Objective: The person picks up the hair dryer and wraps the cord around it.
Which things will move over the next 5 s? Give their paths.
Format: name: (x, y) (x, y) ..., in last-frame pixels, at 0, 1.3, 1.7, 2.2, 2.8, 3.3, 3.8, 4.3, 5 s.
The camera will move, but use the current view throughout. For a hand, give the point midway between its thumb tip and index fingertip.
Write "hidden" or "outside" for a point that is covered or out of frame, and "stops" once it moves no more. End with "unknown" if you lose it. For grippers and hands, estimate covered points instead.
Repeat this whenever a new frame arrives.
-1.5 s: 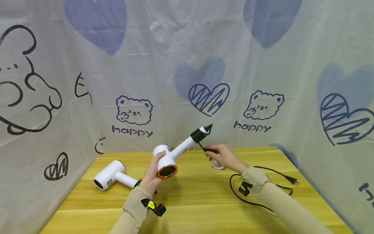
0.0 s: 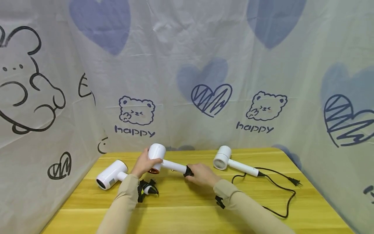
white hair dryer with orange ring and black cord: (167, 164) (160, 166) (160, 166) (161, 167) (154, 165) stops
plain white hair dryer with black cord: (233, 163) (233, 163) (233, 163) (233, 163) (233, 163) (238, 164) (239, 164) (229, 170) (207, 164)
left hand: (157, 152) (152, 155) (150, 154) (152, 154) (173, 158) (197, 159) (217, 163) (210, 159) (193, 152)
right hand: (186, 172) (177, 175) (175, 179) (189, 175) (239, 160) (252, 170) (252, 171) (243, 175) (227, 165)

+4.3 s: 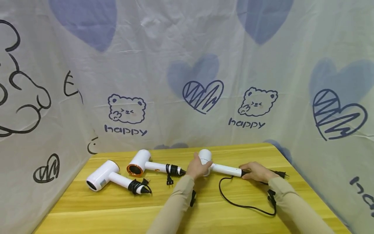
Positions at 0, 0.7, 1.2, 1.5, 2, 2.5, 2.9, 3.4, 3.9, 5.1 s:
plain white hair dryer with black cord: (217, 168) (197, 162) (174, 150) (174, 148) (181, 161) (175, 153) (175, 155) (180, 164) stops
left hand: (203, 156) (186, 150) (161, 144) (162, 143) (171, 148) (164, 146) (163, 149) (170, 153) stops
right hand: (236, 171) (220, 162) (215, 150) (201, 153) (207, 152) (202, 151) (207, 152) (207, 148) (203, 147) (208, 157)

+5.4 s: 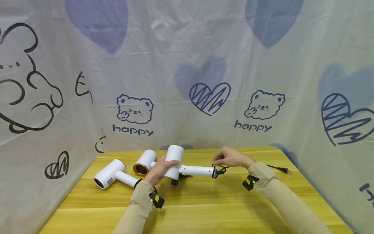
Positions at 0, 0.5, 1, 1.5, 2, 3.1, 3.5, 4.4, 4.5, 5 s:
plain white hair dryer with black cord: (185, 169) (184, 164) (179, 153) (176, 151) (182, 160) (185, 156) (181, 151) (183, 152) (182, 151) (187, 158)
left hand: (177, 155) (174, 153) (167, 146) (165, 147) (173, 152) (174, 147) (169, 145) (171, 148) (171, 147) (177, 150)
right hand: (211, 163) (208, 156) (208, 148) (206, 158) (211, 153) (208, 146) (208, 147) (212, 151) (213, 152) (218, 148)

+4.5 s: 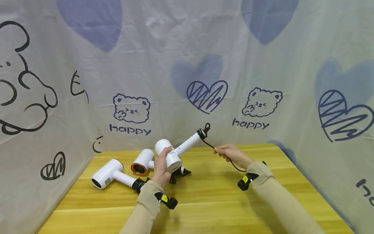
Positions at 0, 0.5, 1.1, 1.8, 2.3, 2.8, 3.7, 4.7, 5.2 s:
plain white hair dryer with black cord: (179, 150) (185, 157) (186, 163) (177, 152) (174, 150) (174, 151) (184, 159) (183, 160) (176, 152)
left hand: (169, 146) (175, 149) (176, 151) (165, 144) (162, 145) (161, 146) (174, 150) (171, 148) (164, 144)
right hand: (211, 150) (216, 147) (209, 148) (204, 147) (204, 149) (204, 156) (214, 149) (206, 147) (204, 151)

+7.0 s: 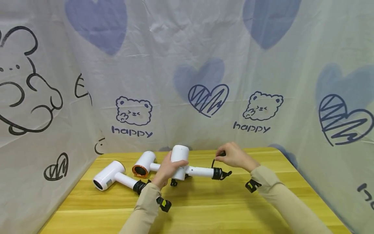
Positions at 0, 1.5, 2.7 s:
plain white hair dryer with black cord: (192, 170) (195, 161) (205, 153)
left hand: (183, 156) (181, 150) (192, 155)

